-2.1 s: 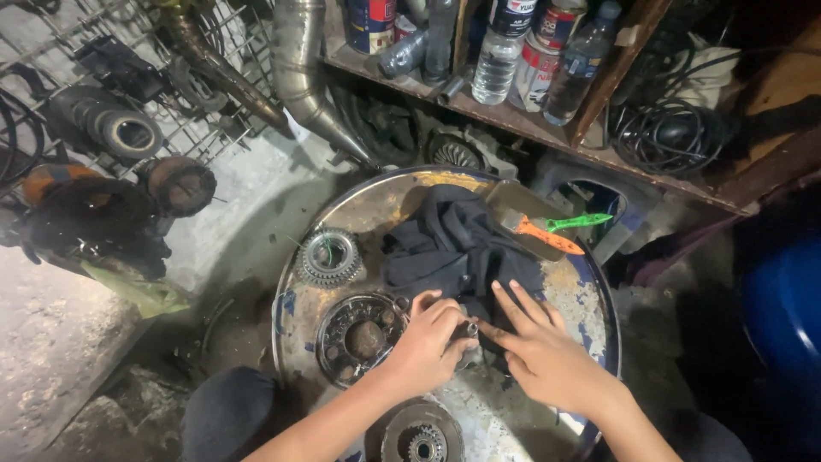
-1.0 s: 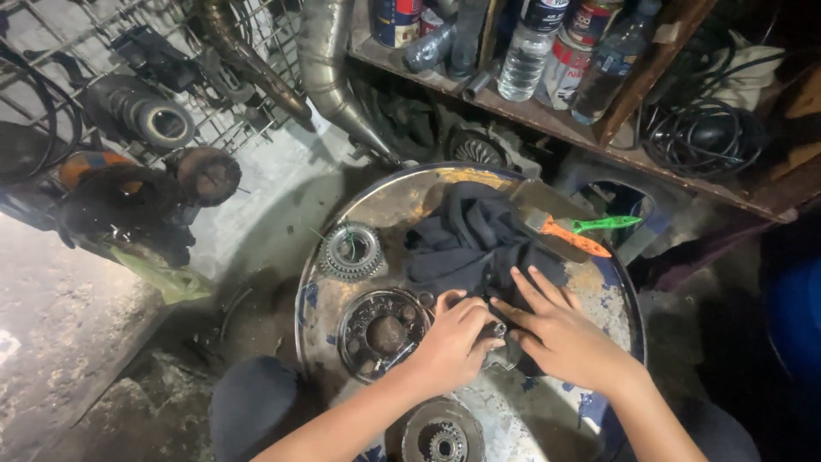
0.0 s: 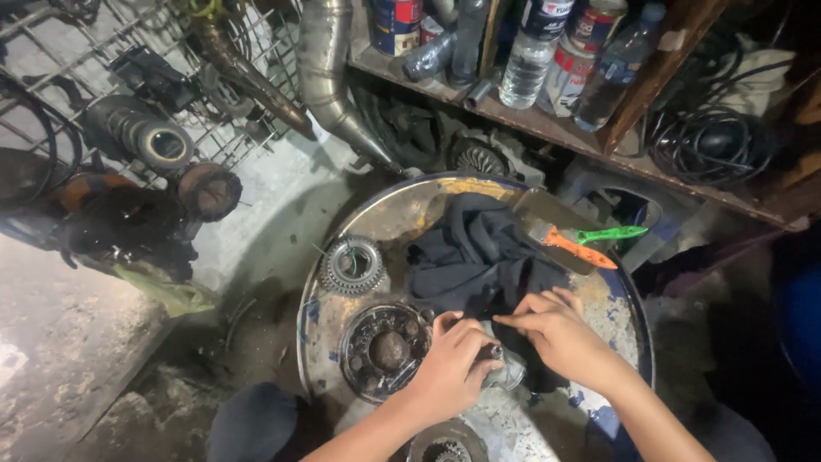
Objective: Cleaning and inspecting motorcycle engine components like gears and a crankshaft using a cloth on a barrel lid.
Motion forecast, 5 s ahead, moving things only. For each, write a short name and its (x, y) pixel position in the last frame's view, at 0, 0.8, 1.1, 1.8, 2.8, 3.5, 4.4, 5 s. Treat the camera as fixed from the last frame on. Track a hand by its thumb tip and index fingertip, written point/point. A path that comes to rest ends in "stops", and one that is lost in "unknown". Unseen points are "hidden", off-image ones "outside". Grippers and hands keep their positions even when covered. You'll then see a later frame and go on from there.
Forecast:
left hand: (500, 359)/(491, 349) (499, 363)/(493, 352) (499, 365)/(492, 357) (501, 360)/(504, 349) (504, 364)/(498, 347) (431, 301)/(489, 298) (420, 307)/(422, 272) (448, 308)/(445, 272)
right hand: (530, 325)/(494, 325) (508, 327)/(504, 329) (504, 327)/(501, 327) (514, 329)/(508, 329) (515, 338)/(510, 334) (519, 339)/(516, 329) stops

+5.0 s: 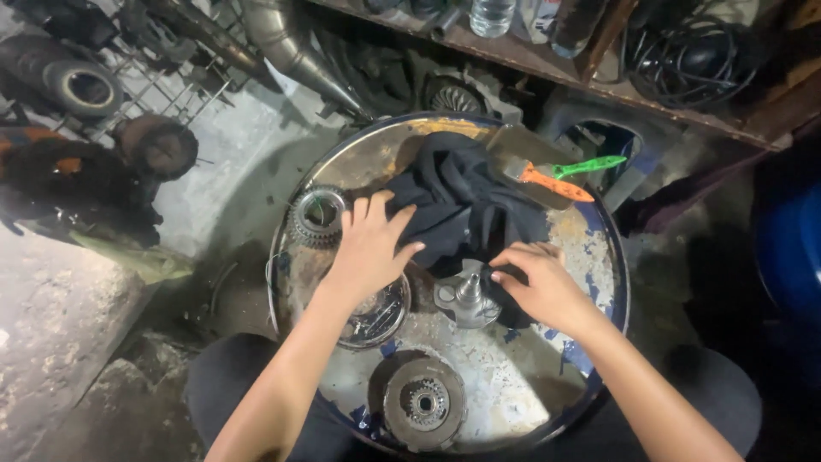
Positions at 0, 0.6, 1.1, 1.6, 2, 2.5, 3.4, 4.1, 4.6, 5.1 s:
metal crankshaft with connecting rod: (466, 296) (465, 296) (472, 298) (459, 283) (467, 265) (470, 262) stops
left hand: (416, 248)/(412, 212) (433, 253)/(424, 251) (450, 294)/(445, 287) (448, 306)/(440, 271) (453, 299)/(451, 256) (455, 280)/(445, 240) (453, 311)/(452, 247) (454, 302)/(464, 253) (453, 305)/(466, 253) (451, 309)/(462, 247)
right hand: (494, 276)/(491, 271) (494, 275)/(490, 270) (497, 273)/(493, 269) (494, 263)/(491, 261) (496, 260)/(491, 262) (505, 265)/(500, 258) (481, 273)/(483, 270) (498, 293)/(494, 295) (485, 288)/(483, 291) (487, 290)/(483, 292)

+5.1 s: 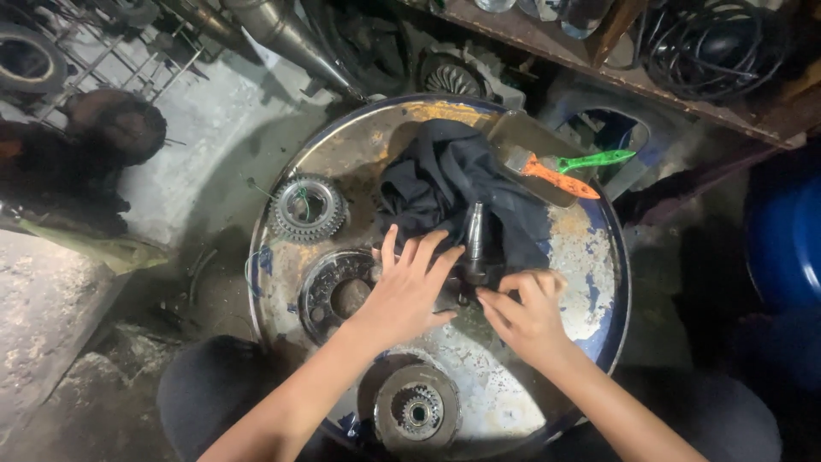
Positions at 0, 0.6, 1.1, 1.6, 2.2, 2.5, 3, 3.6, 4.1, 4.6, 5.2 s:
left hand: (447, 314)/(461, 250) (447, 313)/(460, 248) (442, 313)/(457, 246) (446, 310)/(457, 245) (443, 311)/(454, 247) (453, 315)/(468, 252) (457, 311)/(475, 263) (460, 308)/(474, 260) (464, 310)/(476, 263) (465, 308)/(473, 260) (457, 307)/(464, 249)
right hand: (485, 295)/(482, 297) (491, 294)/(489, 295) (496, 297)/(490, 298) (479, 298)/(477, 300) (480, 292)/(479, 298) (487, 292)/(482, 298) (492, 294)/(493, 299) (496, 296)/(499, 300) (486, 281)/(491, 285) (498, 283)/(497, 282) (491, 280)/(491, 280)

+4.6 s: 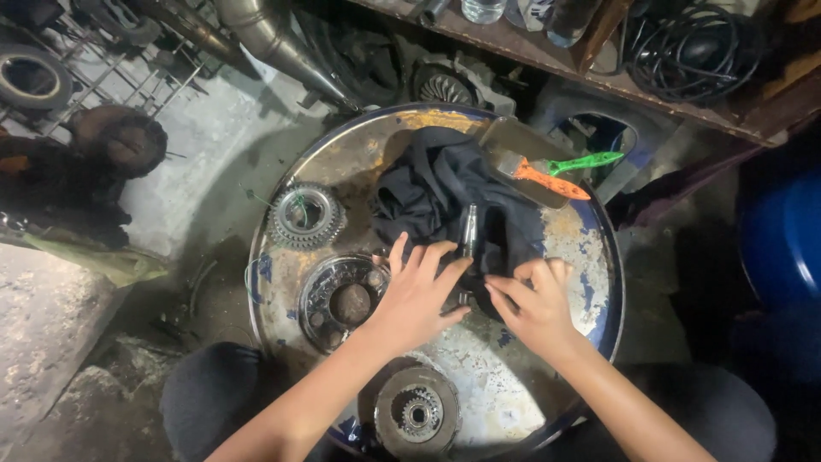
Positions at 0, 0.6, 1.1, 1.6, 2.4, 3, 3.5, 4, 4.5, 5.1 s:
left hand: (461, 309)/(468, 262) (455, 309)/(459, 251) (439, 271)/(440, 229) (419, 261)/(419, 244) (418, 268)/(416, 266) (405, 307)/(418, 281) (419, 274)/(416, 266) (378, 277)/(377, 258) (381, 268)/(378, 254) (379, 291)/(382, 284)
right hand: (493, 283)/(492, 283) (486, 281)/(486, 281) (494, 278)/(490, 277) (505, 272)/(503, 273) (505, 269)/(500, 267) (501, 270)/(494, 269) (499, 274)/(491, 273) (501, 275)/(495, 272) (498, 277)/(492, 272) (493, 274)/(485, 270)

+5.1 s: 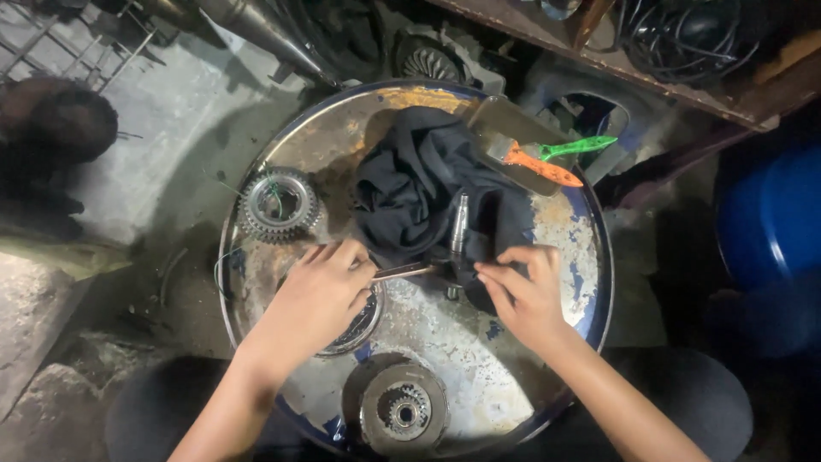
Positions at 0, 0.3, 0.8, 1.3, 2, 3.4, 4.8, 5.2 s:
left hand: (362, 289)/(366, 282) (363, 292)/(366, 287) (358, 288)/(364, 263) (360, 289)/(366, 258) (362, 282)/(367, 250) (361, 287)/(378, 235) (367, 284)/(384, 256) (368, 283)/(383, 259)
right hand: (483, 270)/(475, 266) (487, 265)/(482, 264) (482, 271)/(475, 267) (484, 287)/(474, 269) (487, 281)/(481, 261) (487, 288)/(471, 266) (489, 302)/(475, 269) (496, 277)/(482, 254)

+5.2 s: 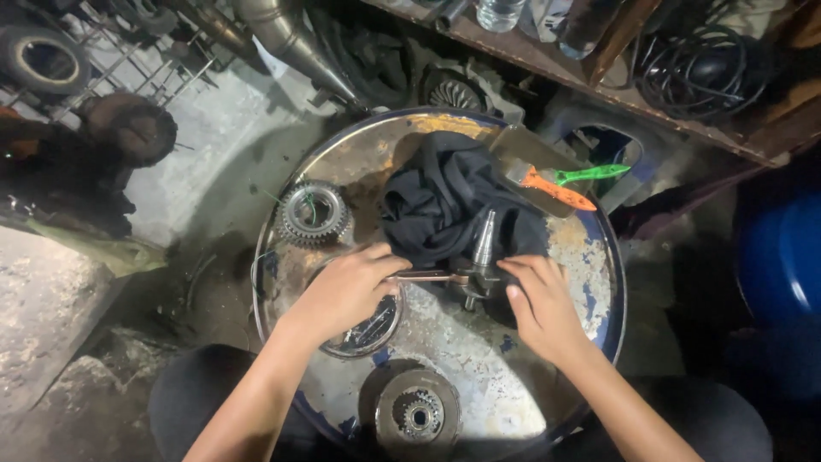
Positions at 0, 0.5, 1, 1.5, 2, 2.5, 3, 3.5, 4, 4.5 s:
left hand: (394, 286)/(407, 265) (389, 284)/(405, 265) (390, 283)/(404, 266) (388, 281)/(402, 266) (388, 281)/(403, 260) (393, 278)/(402, 265) (389, 283)/(399, 256) (392, 285)/(400, 246) stops
right hand: (513, 286)/(500, 266) (503, 303)/(496, 273) (513, 291)/(505, 267) (509, 302)/(500, 274) (510, 308)/(498, 276) (513, 305)/(505, 271) (511, 315)/(501, 274) (521, 306)/(508, 280) (515, 310)/(498, 281) (495, 313)/(485, 278)

